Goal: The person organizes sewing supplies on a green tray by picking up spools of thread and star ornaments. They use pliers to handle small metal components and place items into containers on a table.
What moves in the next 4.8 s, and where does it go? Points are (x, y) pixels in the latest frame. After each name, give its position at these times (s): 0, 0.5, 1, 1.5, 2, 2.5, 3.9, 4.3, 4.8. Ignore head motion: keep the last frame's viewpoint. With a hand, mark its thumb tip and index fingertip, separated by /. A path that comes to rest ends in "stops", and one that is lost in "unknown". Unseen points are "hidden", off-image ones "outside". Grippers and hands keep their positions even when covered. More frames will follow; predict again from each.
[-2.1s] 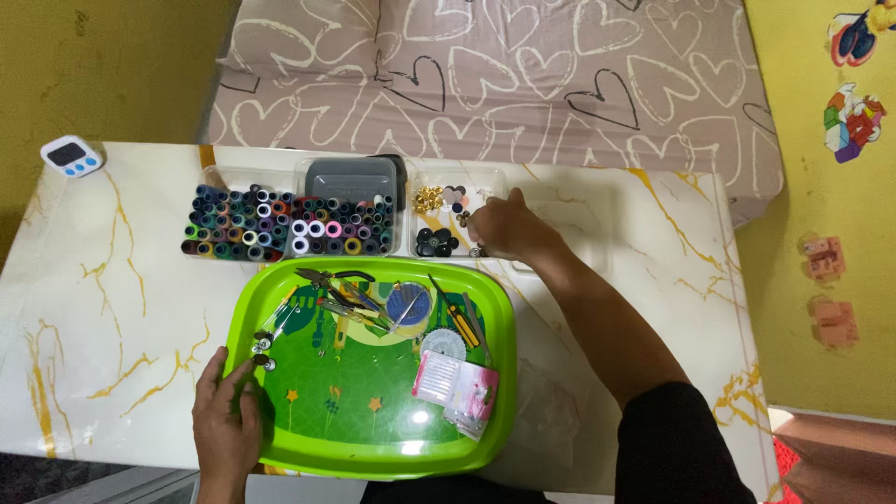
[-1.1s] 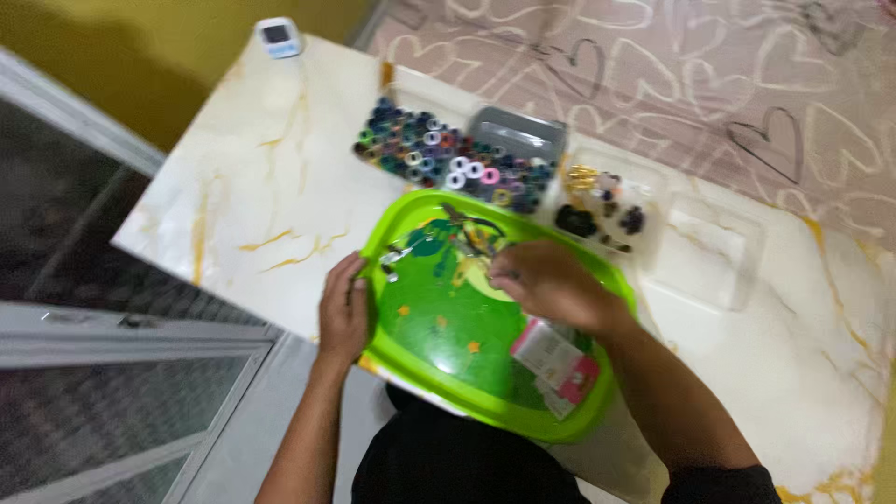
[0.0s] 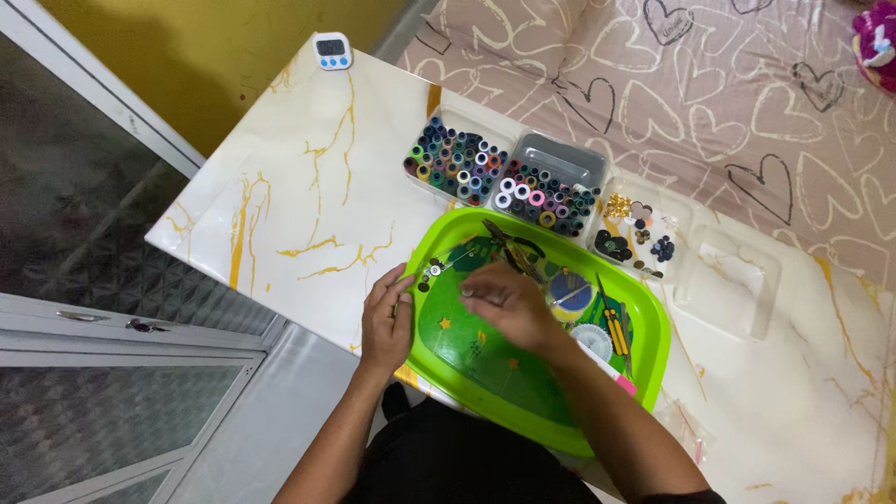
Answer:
shiny silver button: (466, 293) (518, 285) (643, 254) hidden hidden hidden hidden hidden hidden
small metal button: (427, 274) (427, 274) (427, 274) (427, 274) (433, 279) (439, 283) (489, 334) (516, 363) (520, 357)
left hand: (405, 295)/(412, 277) (400, 295)/(407, 278) (386, 299)/(393, 281) (385, 298)/(392, 281) (395, 297)/(399, 280) (402, 292)/(408, 273) (402, 305)/(411, 288) (494, 364)/(502, 352) (497, 362)/(500, 352)
right hand: (466, 305)/(465, 293) (515, 297)/(513, 283) (636, 261)/(632, 257) (638, 258)/(639, 263) (643, 252)/(639, 251) (435, 295)/(444, 290) (489, 343)/(490, 336) (516, 374)/(519, 369) (519, 370)/(523, 356)

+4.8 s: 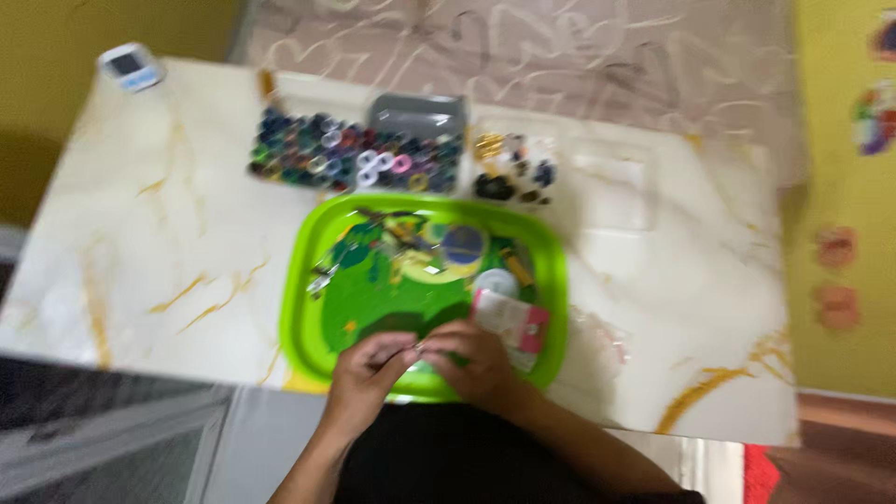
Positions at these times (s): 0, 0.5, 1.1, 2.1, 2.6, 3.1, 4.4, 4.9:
round white-silver button: (321, 281) (321, 281) (321, 281) (321, 281) (321, 281) (321, 281) hidden (391, 333)
left hand: (411, 354)/(413, 341) (416, 361)/(425, 359) (432, 359)/(432, 347) (432, 367)/(432, 354) (433, 369)/(433, 355) (427, 376)/(427, 358) (419, 381)/(421, 367) (398, 344)/(389, 331)
right hand: (426, 358)/(424, 344) (439, 362)/(428, 358) (573, 192)/(564, 199) (541, 201)/(550, 209) (549, 201)/(558, 206) (553, 195)/(547, 183) (369, 309)/(368, 306) (405, 324)/(397, 320)

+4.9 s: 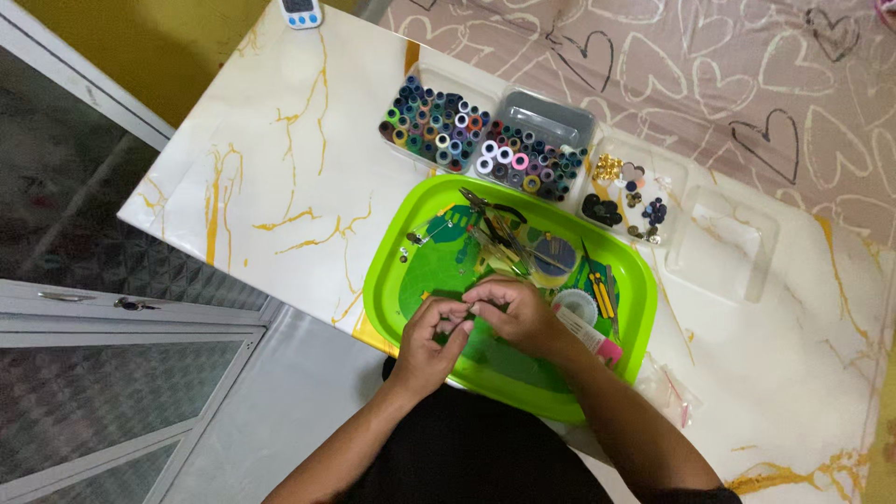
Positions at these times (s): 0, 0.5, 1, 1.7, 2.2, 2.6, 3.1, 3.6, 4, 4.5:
round white-silver button: (469, 311) (461, 307) (587, 209) hidden hidden hidden hidden hidden hidden hidden
dark-rimmed metal button: (412, 237) (412, 237) (412, 237) (412, 237) (412, 237) (412, 237) (401, 253) (454, 319) (468, 306) (478, 322)
left hand: (469, 323)/(465, 309) (455, 309)/(457, 306) (445, 322)/(450, 316) (447, 328)/(449, 323) (461, 327)/(464, 323) (473, 336)/(473, 333) (455, 349)/(457, 345) (450, 316)/(456, 307) (460, 312)/(460, 300) (466, 322)/(470, 315)
right hand: (477, 308)/(470, 302) (473, 312)/(464, 300) (596, 218)/(591, 214) (621, 232)/(617, 234) (612, 211)/(608, 216) (435, 264)/(440, 260) (410, 256)/(412, 251) (465, 326)/(461, 316) (483, 317)/(478, 302) (484, 327)/(479, 311)

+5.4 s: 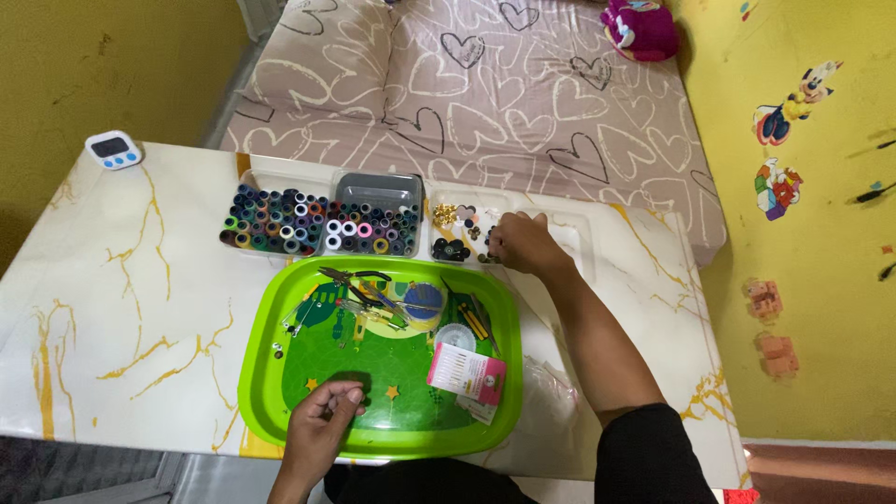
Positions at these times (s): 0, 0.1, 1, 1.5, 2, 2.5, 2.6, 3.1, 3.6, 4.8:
left hand: (357, 396)/(362, 390) (354, 396)/(359, 390) (371, 401)/(369, 398) (368, 408)/(368, 406) (371, 408)/(370, 404) (369, 408)/(367, 406) (368, 409)/(366, 406) (295, 371)/(296, 360) (306, 367)/(310, 351) (387, 402)/(388, 379)
right hand: (500, 249)/(499, 257) (498, 247)/(503, 254) (325, 338)/(326, 326) (312, 332)/(307, 324) (310, 334)/(308, 325) (306, 341)/(293, 327) (311, 338)/(302, 329) (377, 373)/(372, 375) (404, 369)/(402, 367) (407, 378)/(405, 371)

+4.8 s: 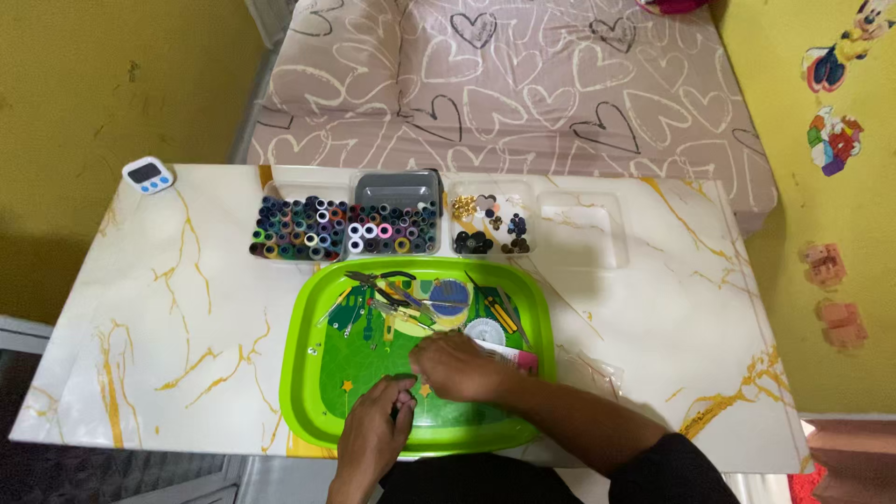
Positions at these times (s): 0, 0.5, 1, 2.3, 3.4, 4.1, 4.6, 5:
right hand: (431, 379)/(429, 373) (432, 386)/(425, 376) (439, 386)/(428, 377) (433, 373)/(430, 366) (434, 367)/(424, 352) (521, 207)/(514, 199) (527, 206)/(515, 206) (406, 406)/(397, 394)

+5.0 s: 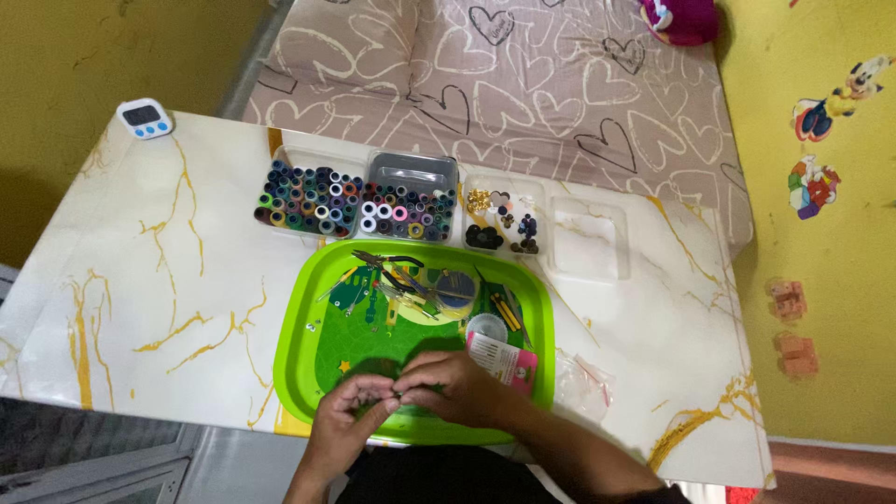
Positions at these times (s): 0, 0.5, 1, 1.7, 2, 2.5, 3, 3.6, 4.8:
left hand: (392, 405)/(390, 388) (410, 410)/(411, 391) (407, 415)/(408, 396) (407, 418)/(409, 400) (367, 402)/(367, 383) (355, 403)/(355, 391) (350, 412)/(350, 399) (354, 411)/(354, 399) (346, 412)/(346, 399)
right hand: (404, 405)/(396, 393) (507, 225)/(505, 233) (505, 227)/(506, 236) (436, 392)/(429, 388) (452, 374)/(454, 366) (390, 364)/(383, 350) (355, 304)/(359, 302) (333, 317)/(331, 313) (492, 257)/(488, 254)

